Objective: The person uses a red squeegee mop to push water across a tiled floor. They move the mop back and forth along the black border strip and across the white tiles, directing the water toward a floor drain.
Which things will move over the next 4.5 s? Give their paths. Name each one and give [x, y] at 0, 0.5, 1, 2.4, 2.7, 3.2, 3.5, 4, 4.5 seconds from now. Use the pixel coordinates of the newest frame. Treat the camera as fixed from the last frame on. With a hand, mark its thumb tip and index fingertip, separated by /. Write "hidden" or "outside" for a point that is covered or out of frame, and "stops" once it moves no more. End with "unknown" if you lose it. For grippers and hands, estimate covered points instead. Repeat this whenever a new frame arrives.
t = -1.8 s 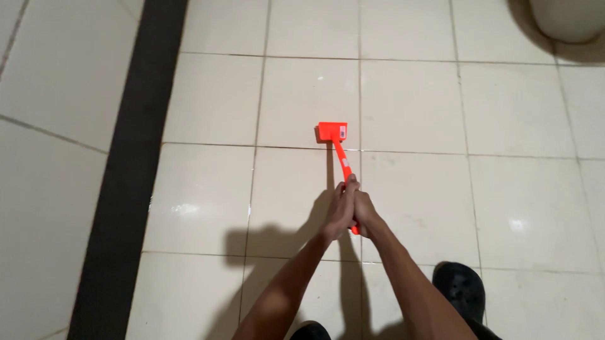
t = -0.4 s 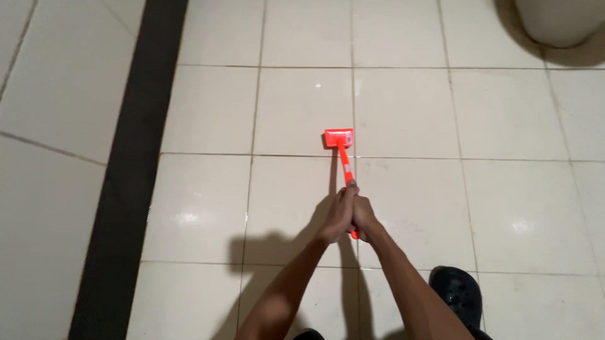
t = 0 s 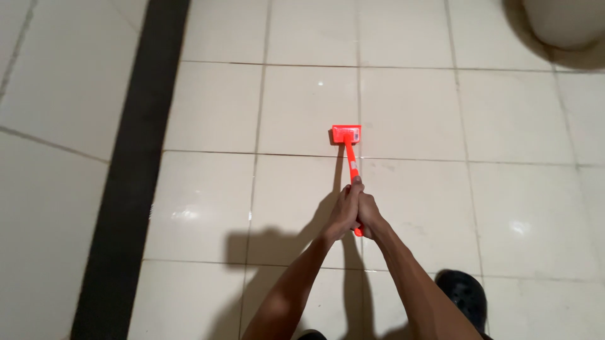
red squeegee mop: [352, 159] [268, 161] [334, 147] [284, 159] [336, 143] [331, 121] [326, 103] [314, 54] [249, 61]
left hand: [358, 179]/[364, 194] [276, 182]/[289, 189] [343, 166]/[350, 174] [298, 176]/[308, 187] [349, 161]/[352, 176] [344, 136]/[341, 150] [340, 121]/[340, 133] [327, 68]/[328, 89] [256, 70]/[267, 90]
right hand: [354, 191]/[347, 203] [280, 194]/[278, 205] [341, 179]/[336, 191] [299, 187]/[298, 199] [343, 173]/[339, 186] [332, 145]/[317, 151] [327, 135]/[317, 144] [325, 86]/[321, 100] [259, 83]/[253, 94]

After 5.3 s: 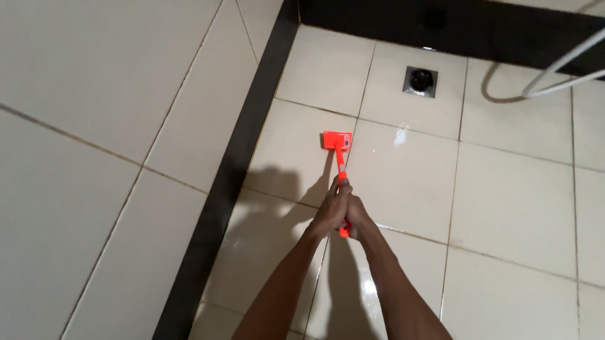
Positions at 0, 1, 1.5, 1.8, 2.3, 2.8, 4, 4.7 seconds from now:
red squeegee mop: [340, 163] [315, 137] [294, 132] [284, 145] [267, 193] [313, 216] [332, 210] [271, 205]
left hand: [347, 183]/[350, 187] [327, 154]/[328, 153] [302, 149]/[305, 151] [288, 166]/[296, 168] [273, 218]/[281, 215] [320, 246]/[322, 236] [335, 238]/[330, 227] [281, 230]/[285, 223]
right hand: [341, 192]/[335, 204] [328, 169]/[321, 179] [299, 162]/[298, 173] [293, 178]/[289, 187] [279, 223]/[277, 234] [320, 251]/[315, 262] [334, 241]/[326, 254] [281, 236]/[279, 249]

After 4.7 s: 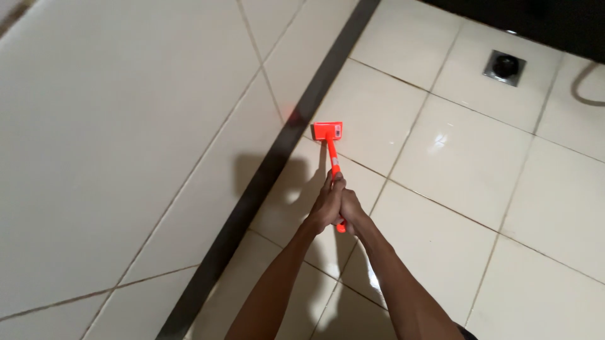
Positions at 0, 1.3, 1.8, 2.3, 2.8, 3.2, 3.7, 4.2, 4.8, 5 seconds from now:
red squeegee mop: [334, 156] [355, 153] [399, 144] [343, 125] [415, 127] [374, 113] [390, 119] [513, 167] [439, 140] [431, 138]
left hand: [342, 179]/[343, 176] [362, 174]/[365, 177] [407, 166]/[401, 158] [352, 144]/[350, 138] [424, 148]/[419, 146] [381, 131]/[379, 127] [399, 136]/[393, 131] [521, 185]/[501, 182] [443, 158]/[445, 165] [434, 156]/[434, 167]
right hand: [335, 189]/[331, 200] [354, 185]/[350, 196] [397, 175]/[388, 188] [348, 162]/[347, 171] [412, 164]/[405, 173] [372, 149]/[366, 158] [389, 155]/[382, 168] [496, 197]/[482, 207] [422, 173]/[417, 183] [417, 169]/[410, 180]

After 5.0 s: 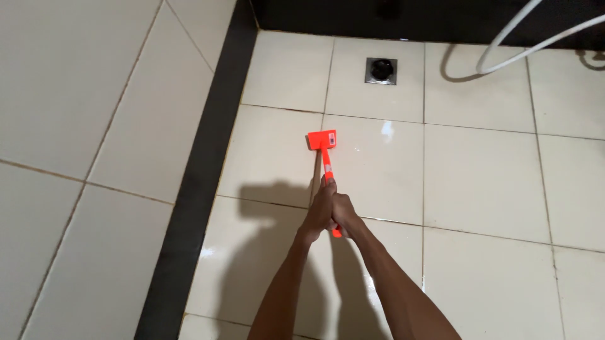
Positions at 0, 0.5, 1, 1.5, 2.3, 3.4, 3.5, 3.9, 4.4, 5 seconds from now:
red squeegee mop: [326, 163] [420, 186] [359, 210] [326, 188] [405, 200] [370, 219] [393, 226] [407, 239] [319, 222] [415, 250]
left hand: [330, 181]/[337, 190] [428, 212]/[420, 210] [357, 237]/[363, 236] [327, 210]/[333, 208] [404, 226]/[395, 212] [371, 248]/[369, 236] [393, 255]/[385, 239] [407, 267]/[399, 258] [319, 248]/[328, 252] [422, 285]/[411, 267]
right hand: [327, 194]/[324, 207] [417, 221]/[407, 232] [352, 243]/[342, 252] [324, 219]/[320, 230] [394, 231]/[383, 238] [363, 253]/[354, 261] [384, 259]/[373, 266] [395, 271]/[384, 281] [320, 254]/[311, 264] [408, 286]/[397, 296]

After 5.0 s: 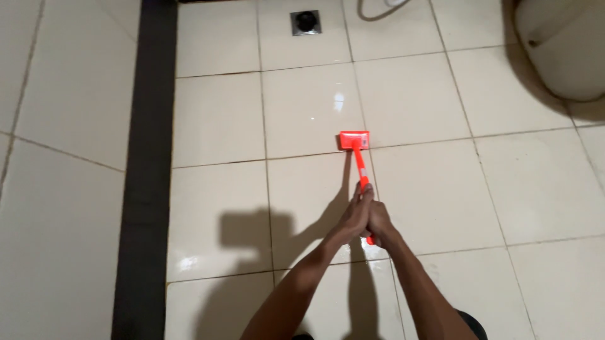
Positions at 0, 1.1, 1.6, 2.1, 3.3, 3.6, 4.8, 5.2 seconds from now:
red squeegee mop: [361, 165] [299, 172] [345, 152] [285, 231] [321, 245] [306, 261] [288, 206] [355, 192]
left hand: [370, 188]/[362, 182] [309, 191]/[314, 192] [357, 169]/[357, 173] [303, 246]/[288, 238] [340, 267]/[331, 251] [324, 284]/[313, 266] [302, 224]/[293, 213] [374, 210]/[355, 201]
right hand: [363, 200]/[357, 211] [310, 207]/[310, 219] [354, 179]/[348, 192] [302, 246]/[304, 264] [338, 267]/[339, 281] [324, 281]/[326, 295] [306, 228]/[308, 244] [369, 217]/[369, 231]

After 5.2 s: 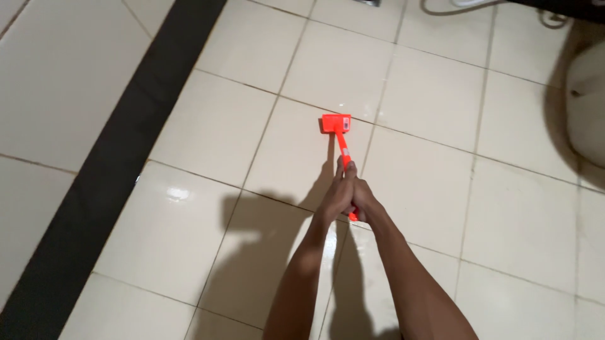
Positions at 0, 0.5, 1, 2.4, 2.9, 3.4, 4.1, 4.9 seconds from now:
red squeegee mop: [343, 146] [322, 168] [270, 189] [252, 196] [290, 179] [307, 184] [248, 201] [325, 189]
left hand: [352, 163]/[340, 156] [331, 190]/[324, 183] [284, 221]/[281, 227] [264, 227]/[268, 230] [311, 202]/[317, 207] [325, 211]/[331, 220] [270, 228]/[275, 230] [344, 225]/[341, 229]
right hand: [347, 177]/[341, 190] [326, 195]/[321, 211] [271, 220]/[270, 231] [256, 232]/[250, 241] [322, 195]/[323, 210] [345, 197]/[330, 209] [252, 223]/[253, 241] [320, 218]/[323, 230]

